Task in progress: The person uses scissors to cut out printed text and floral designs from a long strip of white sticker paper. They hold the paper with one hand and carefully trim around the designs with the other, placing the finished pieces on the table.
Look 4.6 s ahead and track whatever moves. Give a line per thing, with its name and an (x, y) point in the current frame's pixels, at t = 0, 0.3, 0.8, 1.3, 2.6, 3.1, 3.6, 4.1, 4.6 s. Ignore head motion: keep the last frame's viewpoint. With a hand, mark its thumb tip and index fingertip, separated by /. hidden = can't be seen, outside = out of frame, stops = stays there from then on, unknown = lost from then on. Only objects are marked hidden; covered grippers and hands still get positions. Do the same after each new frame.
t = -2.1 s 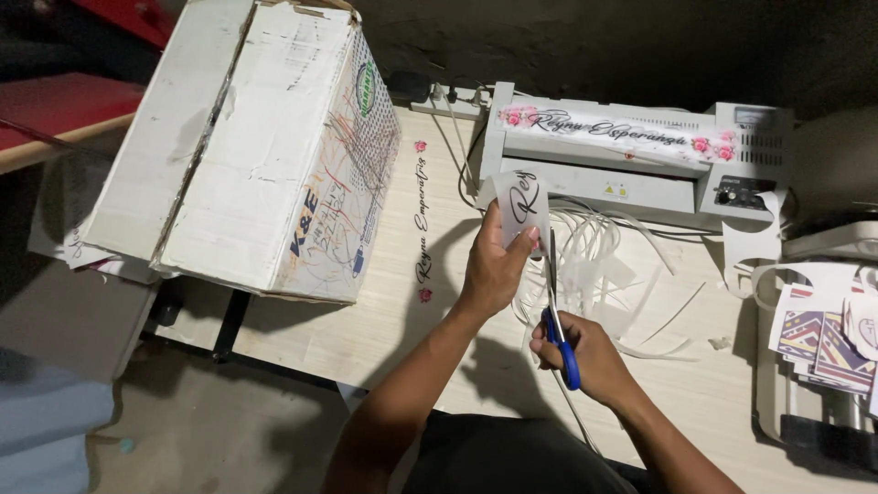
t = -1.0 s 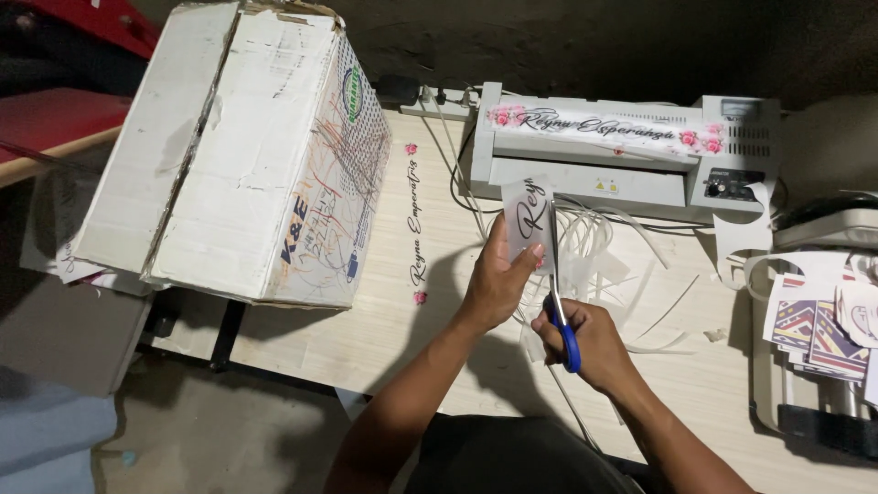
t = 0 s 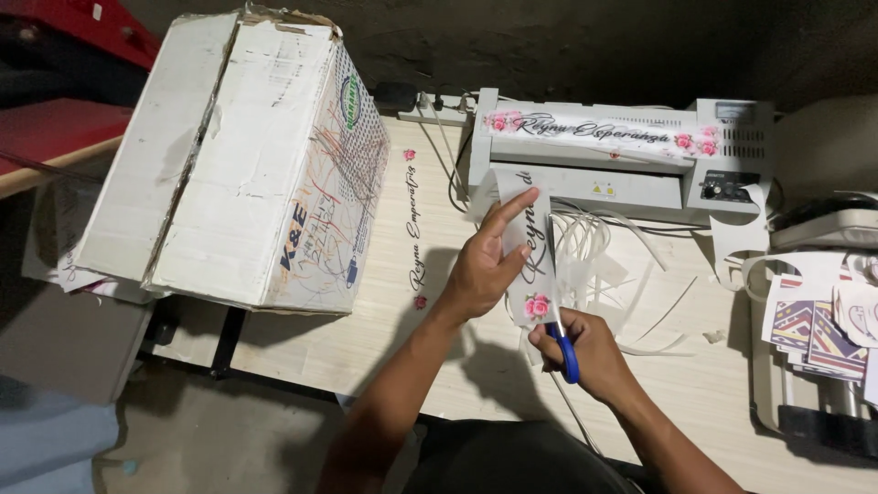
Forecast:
blue-handled scissors: (560, 329) (569, 328) (575, 322) (569, 305) (577, 305) (587, 347) (589, 341) (583, 297) (592, 313)
"Reyna de las Flores" sticker strip: (528, 233) (534, 243) (543, 246) (542, 244) (557, 249) (566, 262) (563, 261) (563, 262) (571, 273)
left hand: (529, 251)/(535, 192) (534, 263)/(541, 201) (542, 281)/(552, 218) (535, 237)/(539, 184) (547, 263)/(557, 215) (552, 255)/(566, 188) (550, 272)/(566, 206) (553, 272)/(561, 208) (562, 251)/(580, 193)
right hand: (532, 333)/(536, 340) (539, 328)/(535, 324) (545, 328)/(539, 312) (545, 337)/(540, 321) (551, 324)/(544, 314) (545, 331)/(548, 331) (556, 333)/(546, 317) (559, 324)/(550, 306) (565, 318)/(552, 304)

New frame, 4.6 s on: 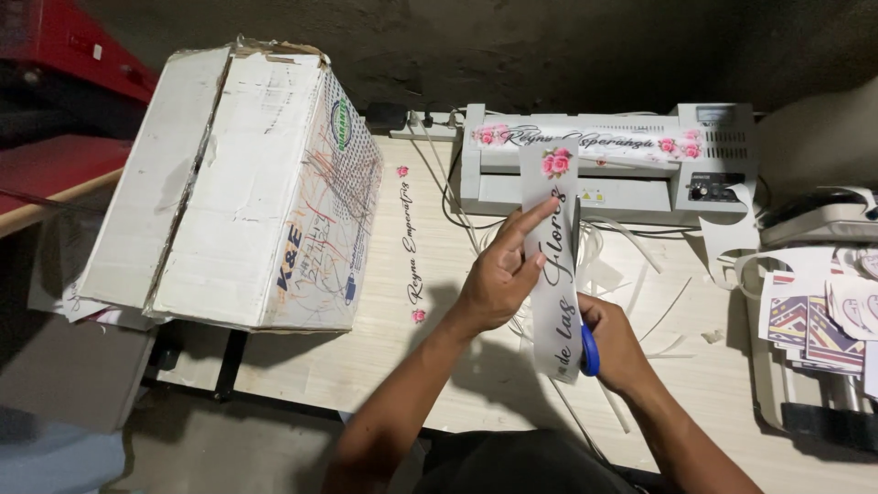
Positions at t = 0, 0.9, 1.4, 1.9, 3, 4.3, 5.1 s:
blue-handled scissors: (582, 318) (582, 301) (598, 276) (662, 256) (552, 319) (566, 306) (572, 335)
"Reyna de las Flores" sticker strip: (554, 281) (557, 287) (553, 287) (569, 278) (523, 226) (535, 230) (543, 249)
left hand: (544, 260)/(557, 203) (548, 285)/(559, 230) (542, 290)/(559, 248) (534, 273)/(543, 269) (527, 254)/(522, 200) (548, 288)/(546, 230) (541, 278)/(541, 217)
right hand: (556, 325)/(543, 312) (559, 320)/(549, 303) (577, 299)/(572, 295) (615, 268)/(612, 268) (531, 350)/(536, 351) (542, 330)/(545, 338) (547, 349)/(541, 340)

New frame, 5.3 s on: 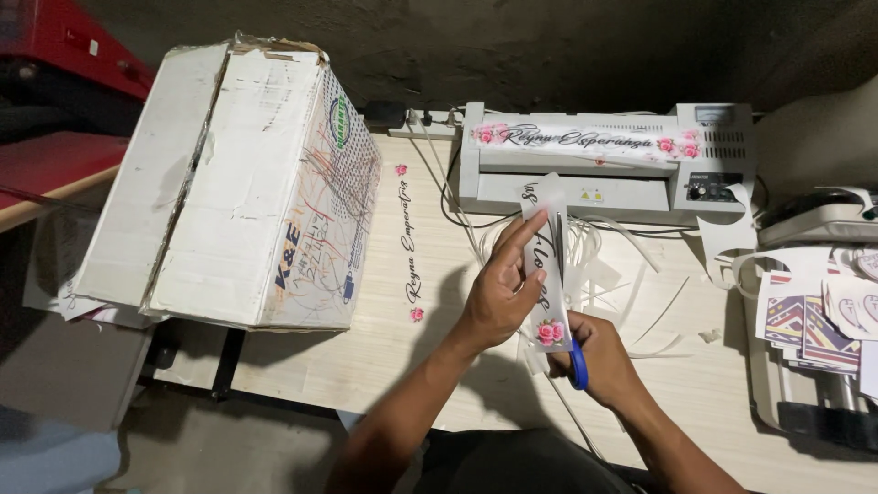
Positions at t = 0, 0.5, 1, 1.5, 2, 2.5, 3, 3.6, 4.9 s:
blue-handled scissors: (572, 333) (574, 323) (562, 304) (565, 310) (564, 311) (562, 327) (563, 322) (559, 310) (566, 297)
"Reyna de las Flores" sticker strip: (545, 247) (549, 261) (544, 245) (546, 265) (546, 274) (542, 256) (542, 271) (540, 283) (547, 295)
left hand: (542, 276)/(542, 216) (550, 293)/(550, 231) (539, 232)/(538, 180) (537, 255)/(536, 202) (540, 277)/(536, 227) (532, 246)/(531, 196) (535, 260)/(535, 210) (531, 249)/(530, 209) (540, 289)/(551, 245)
right hand: (547, 350)/(542, 339) (551, 334)/(539, 319) (541, 329)/(537, 320) (543, 318)/(537, 317) (543, 322)/(539, 321) (537, 328)/(534, 328) (540, 324)/(533, 321) (540, 331)/(535, 328) (546, 313)/(543, 312)

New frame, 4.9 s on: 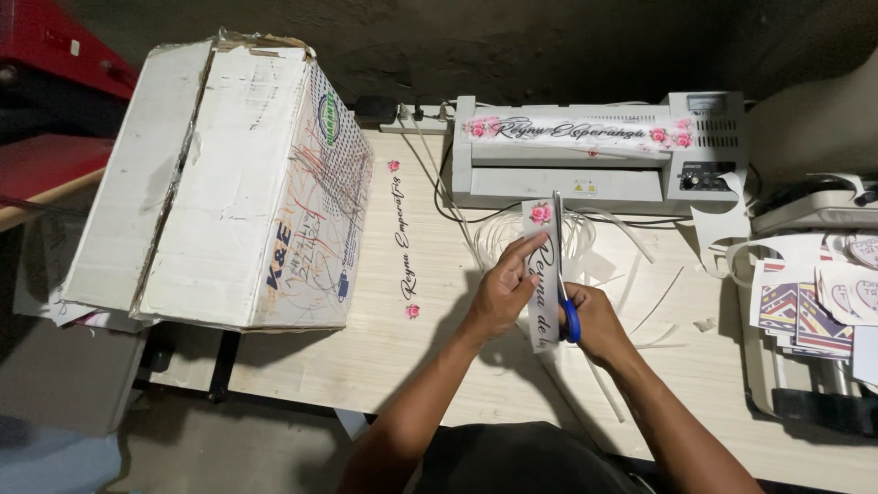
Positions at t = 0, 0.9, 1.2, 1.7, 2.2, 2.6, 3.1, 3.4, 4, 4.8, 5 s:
blue-handled scissors: (562, 288) (676, 194) (712, 115) (735, 105) (583, 268) (525, 304) (538, 283) (543, 280) (599, 247) (563, 296) (565, 296)
"Reyna de las Flores" sticker strip: (543, 285) (555, 177) (574, 131) (581, 123) stops
"Reyna Emperatriz" sticker strip: (402, 237) (402, 237) (402, 237) (402, 237) (402, 237) (426, 249) (495, 285) (505, 296) (506, 259) (509, 225) (509, 226)
left hand: (537, 280)/(547, 236) (474, 173)/(460, 144) (496, 156)/(485, 133) (446, 229)/(446, 207) (427, 300)/(414, 273) (459, 306)/(450, 288) (481, 316)/(472, 303) (502, 314)/(512, 290) (517, 272)/(522, 265) (538, 234)/(539, 223) (542, 234)/(541, 219)
right hand: (543, 304)/(540, 304) (647, 219)/(648, 222) (687, 136)/(689, 131) (696, 135)/(717, 133) (563, 279)/(570, 270) (505, 327)/(511, 318) (520, 312)/(521, 303) (530, 317)/(528, 306) (573, 272)/(570, 266) (543, 323)/(546, 325) (545, 324)/(548, 329)

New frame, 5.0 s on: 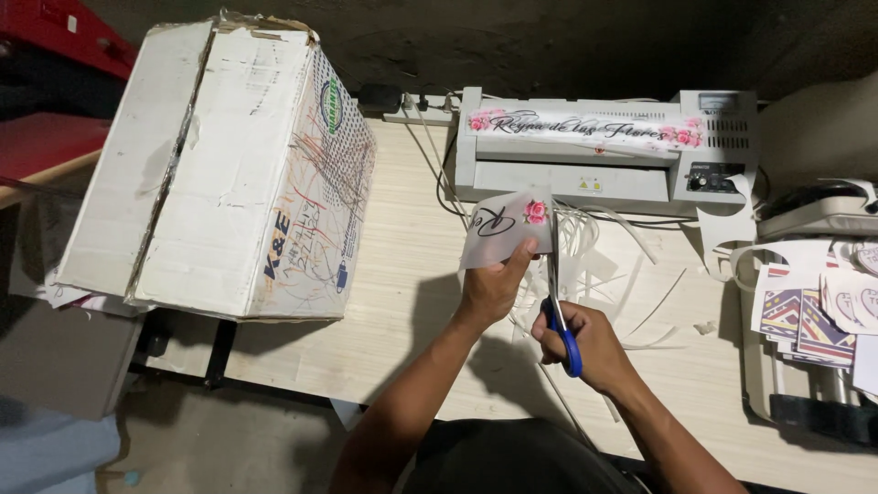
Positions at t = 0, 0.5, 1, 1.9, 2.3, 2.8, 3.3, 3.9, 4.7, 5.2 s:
blue-handled scissors: (556, 302) (558, 305) (568, 292) (670, 247) (650, 266) (597, 262) (553, 316) (552, 306) (554, 299) (556, 298)
"Reyna Emperatriz" sticker strip: (505, 228) (506, 228) (520, 231) (503, 228) (509, 235) (536, 253) (506, 197) (507, 197) (513, 202) (519, 215)
left hand: (534, 240)/(534, 225) (535, 242)/(537, 232) (550, 250)/(548, 224) (412, 196)/(411, 172) (434, 191)/(434, 172) (541, 290)/(530, 243) (515, 236)/(504, 178) (519, 237)/(510, 179) (524, 247)/(515, 185) (533, 258)/(522, 196)
right hand: (534, 330)/(538, 335) (536, 330)/(541, 338) (543, 313)/(548, 322) (626, 276)/(628, 275) (614, 291)/(620, 298) (559, 292)/(552, 293) (533, 349)/(536, 342) (532, 337)/(537, 341) (533, 327)/(538, 335) (536, 325)/(541, 335)

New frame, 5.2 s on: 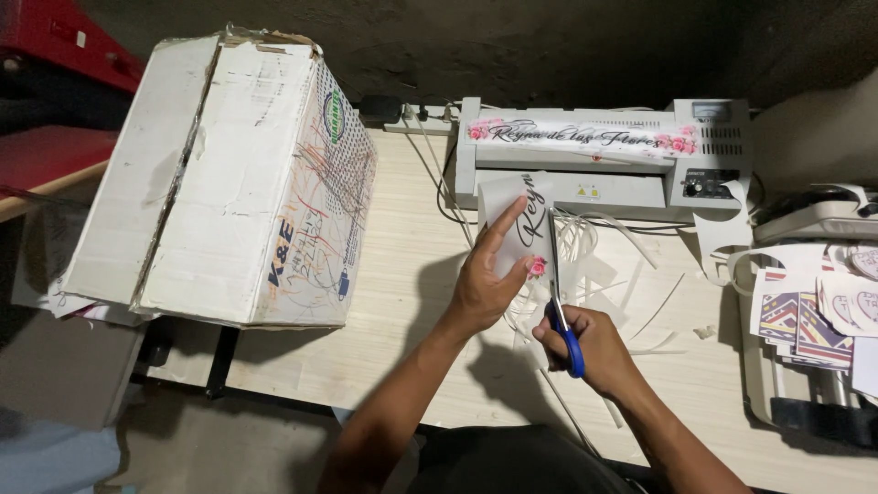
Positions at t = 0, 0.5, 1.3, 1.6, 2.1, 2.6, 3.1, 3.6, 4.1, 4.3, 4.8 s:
blue-handled scissors: (557, 302) (566, 298) (581, 330) (579, 327) (578, 320) (582, 333) (584, 334) (584, 319) (584, 307) (583, 325) (581, 328)
"Reyna Emperatriz" sticker strip: (519, 220) (532, 239) (540, 260) (539, 263) (542, 263) (544, 255) (546, 270) (552, 283) (553, 262) (543, 254) (539, 246)
left hand: (533, 262)/(522, 200) (528, 272)/(521, 215) (530, 288)/(540, 216) (530, 292)/(540, 221) (532, 256)/(533, 205) (535, 256)/(546, 189) (532, 269)/(541, 202) (540, 286)/(553, 220) (538, 259)/(542, 200) (539, 239)/(547, 187) (534, 247)/(541, 182)
right hand: (537, 329)/(542, 338) (542, 321)/(548, 331) (554, 336)/(543, 316) (555, 331)/(544, 318) (551, 328)/(543, 315) (552, 333)/(545, 329) (550, 332)/(542, 325) (554, 323)/(546, 314) (559, 326)/(549, 312) (552, 327)/(543, 314) (552, 334)/(544, 319)

